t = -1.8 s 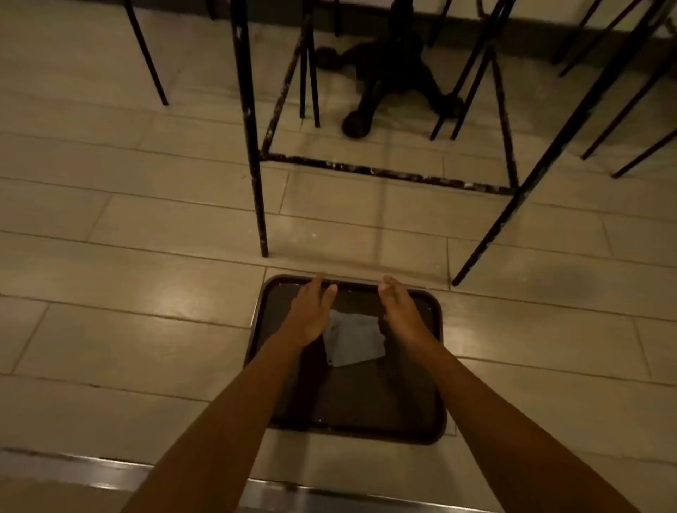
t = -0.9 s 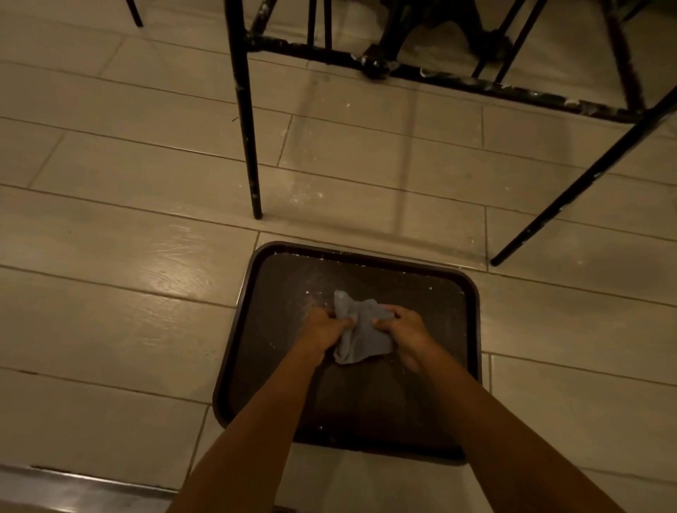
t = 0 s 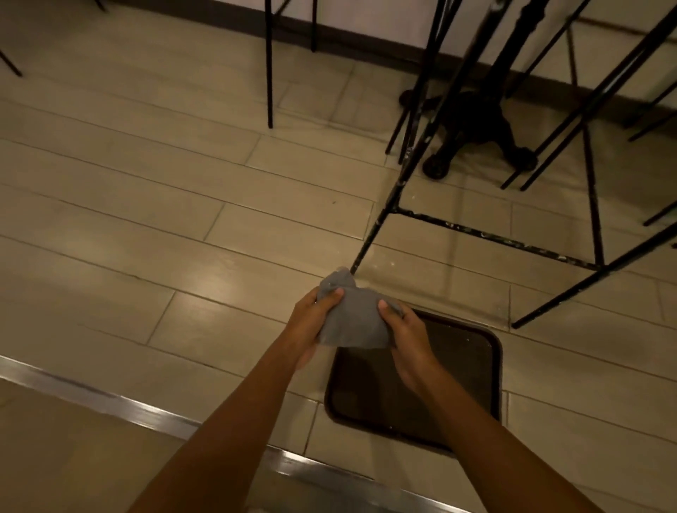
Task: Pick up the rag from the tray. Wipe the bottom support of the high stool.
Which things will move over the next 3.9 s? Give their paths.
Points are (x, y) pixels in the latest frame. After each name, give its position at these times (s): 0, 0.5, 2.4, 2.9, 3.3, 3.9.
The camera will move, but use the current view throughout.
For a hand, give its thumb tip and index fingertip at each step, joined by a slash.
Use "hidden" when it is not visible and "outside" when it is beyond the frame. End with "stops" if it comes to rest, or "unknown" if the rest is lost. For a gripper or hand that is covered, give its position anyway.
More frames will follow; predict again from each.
gray cloth rag: (355, 315) (287, 227) (400, 65) (422, 63) (420, 79) (417, 80)
left hand: (345, 292)/(347, 286) (282, 221)/(292, 211) (409, 65)/(412, 70) (425, 73)/(429, 74) (429, 76)/(432, 82) (427, 80)/(432, 84)
right hand: (379, 301)/(372, 296) (326, 227)/(325, 218) (404, 137)/(419, 128) (408, 139)/(423, 126) stops

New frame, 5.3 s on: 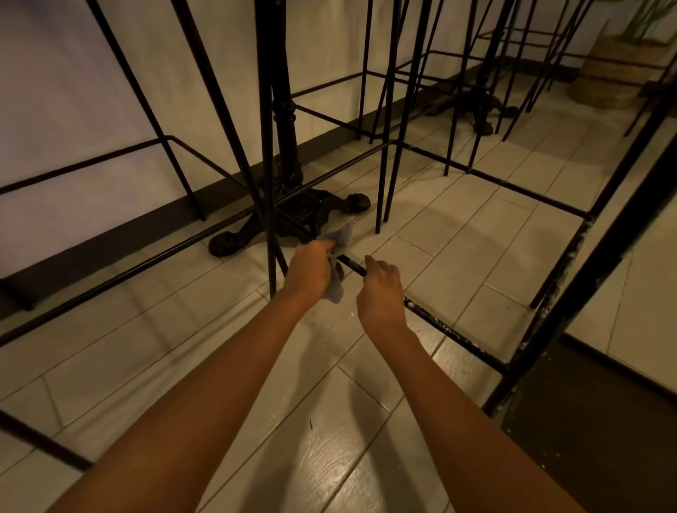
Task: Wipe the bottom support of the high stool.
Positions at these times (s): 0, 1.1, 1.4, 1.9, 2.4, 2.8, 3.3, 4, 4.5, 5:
gray cloth rag: (335, 262) (353, 270) (354, 272) (365, 281) (373, 286) (382, 291) (396, 304) (408, 303) (418, 319) (427, 330)
left hand: (331, 250)/(338, 243) (356, 254)/(352, 250) (353, 252)/(354, 252) (362, 259)/(364, 254) (372, 265)/(374, 257) (382, 274)/(384, 266) (397, 282)/(398, 274) (410, 291)/(411, 280) (429, 291)/(426, 292) (438, 298)/(434, 305)
right hand: (374, 288)/(366, 257) (370, 292)/(361, 269) (383, 289)/(376, 274) (392, 297)/(388, 293) (390, 293)/(386, 285) (409, 296)/(406, 291) (415, 306)/(412, 305) (429, 324)/(422, 308) (428, 322)/(427, 302) (443, 347)/(444, 301)

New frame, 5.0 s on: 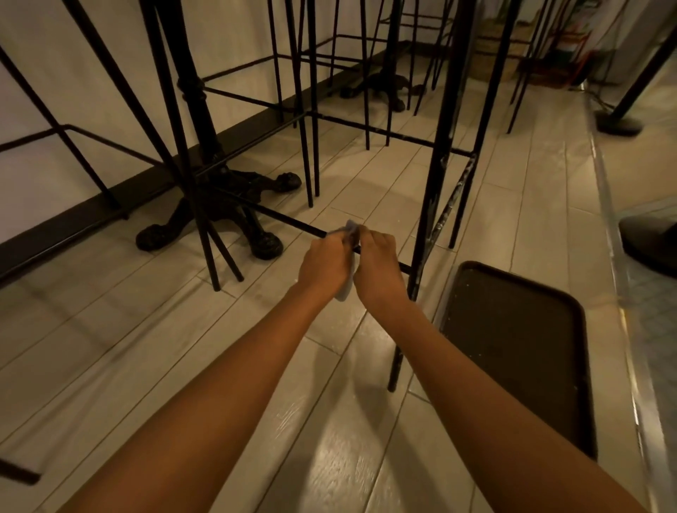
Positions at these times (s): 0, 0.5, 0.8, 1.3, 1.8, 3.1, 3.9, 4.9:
gray cloth rag: (349, 257) (360, 270) (357, 267) (347, 267) (335, 264) (360, 259) (368, 258) (367, 261)
left hand: (351, 225)/(353, 237) (368, 243)/(369, 244) (362, 234)/(358, 243) (347, 235)/(352, 243) (313, 256)/(335, 223) (316, 259)/(340, 233) (326, 252)/(343, 229) (341, 265)/(364, 225)
right hand: (361, 263)/(357, 228) (364, 262)/(374, 219) (365, 261)/(360, 227) (352, 279)/(351, 240) (336, 267)/(345, 228) (378, 264)/(384, 231) (390, 273)/(379, 244) (387, 266)/(378, 235)

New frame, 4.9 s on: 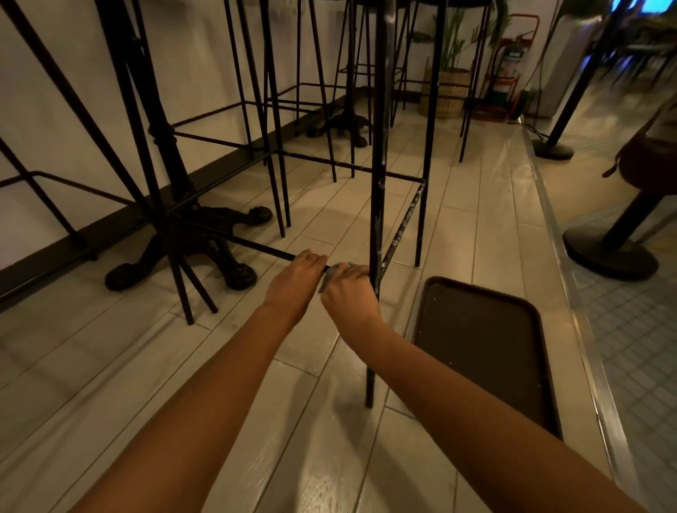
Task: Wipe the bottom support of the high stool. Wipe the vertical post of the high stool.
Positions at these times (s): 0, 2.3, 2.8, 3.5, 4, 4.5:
gray cloth rag: (330, 277) (340, 253) (340, 197) (382, 123) (395, 18) (389, 2)
left hand: (308, 284)/(326, 245) (331, 235)/(336, 235) (333, 162)/(335, 171) (386, 102)/(350, 86) (406, 30)/outside (402, 24)/outside
right hand: (348, 280)/(338, 252) (385, 266)/(367, 240) (413, 285)/(385, 264) (374, 265)/(366, 267) stops

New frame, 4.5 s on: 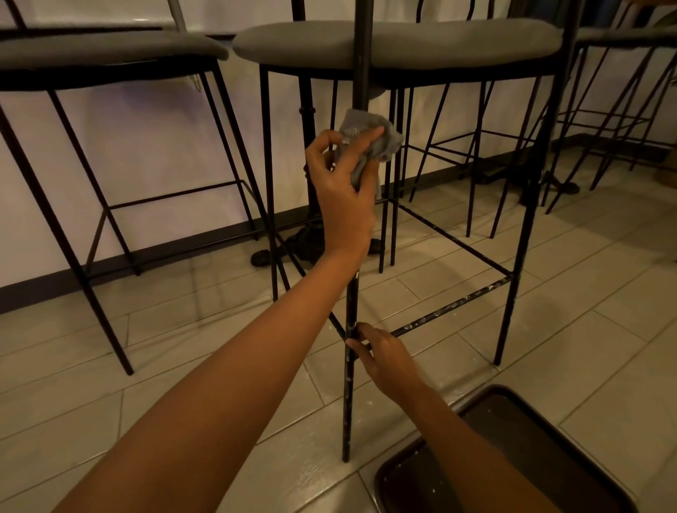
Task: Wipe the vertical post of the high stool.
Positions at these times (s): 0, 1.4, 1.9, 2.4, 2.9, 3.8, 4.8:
gray cloth rag: (368, 146) (367, 123) (365, 200) (364, 241) (358, 288) (358, 306) (357, 328)
left hand: (379, 162)/(373, 134) (376, 151)/(382, 127) (370, 212)/(361, 174) (364, 243)/(336, 210) (354, 288)/(348, 259) (356, 307)/(361, 281) (354, 327)/(363, 311)
right hand: (347, 338)/(347, 332) (348, 338)/(348, 333) (349, 337)/(350, 330) (350, 338)/(349, 330) (354, 340)/(350, 330) (359, 344)/(353, 333) (360, 351)/(357, 344)

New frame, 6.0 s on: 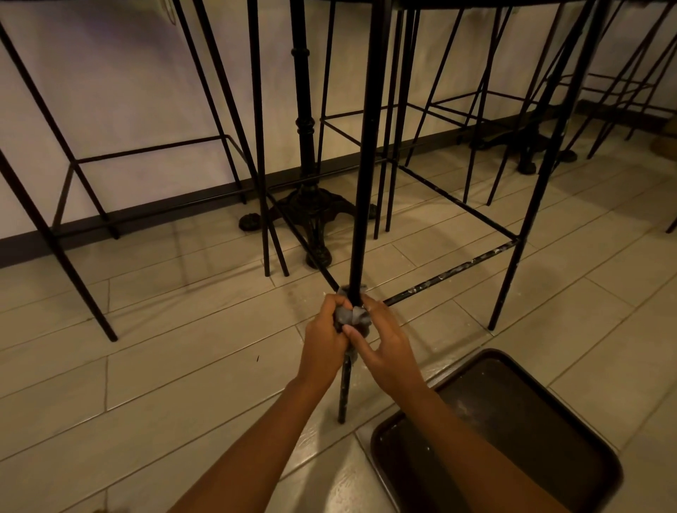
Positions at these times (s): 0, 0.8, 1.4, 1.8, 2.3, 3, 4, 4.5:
gray cloth rag: (353, 316) (357, 320) (352, 324) (350, 331) (351, 341) (342, 363) (343, 355) (338, 397)
left hand: (356, 317)/(356, 310) (349, 304)/(353, 297) (345, 311)/(356, 297) (336, 316)/(354, 296) (350, 308)/(360, 298) (349, 315)/(362, 302) (347, 315)/(363, 294) (343, 315)/(362, 296)
right hand: (344, 324)/(350, 295) (372, 306)/(376, 294) (342, 324)/(357, 312) (346, 328)/(351, 327) (345, 338)/(354, 332) (349, 360)/(346, 360) (349, 345)/(354, 339) (343, 386)/(349, 375)

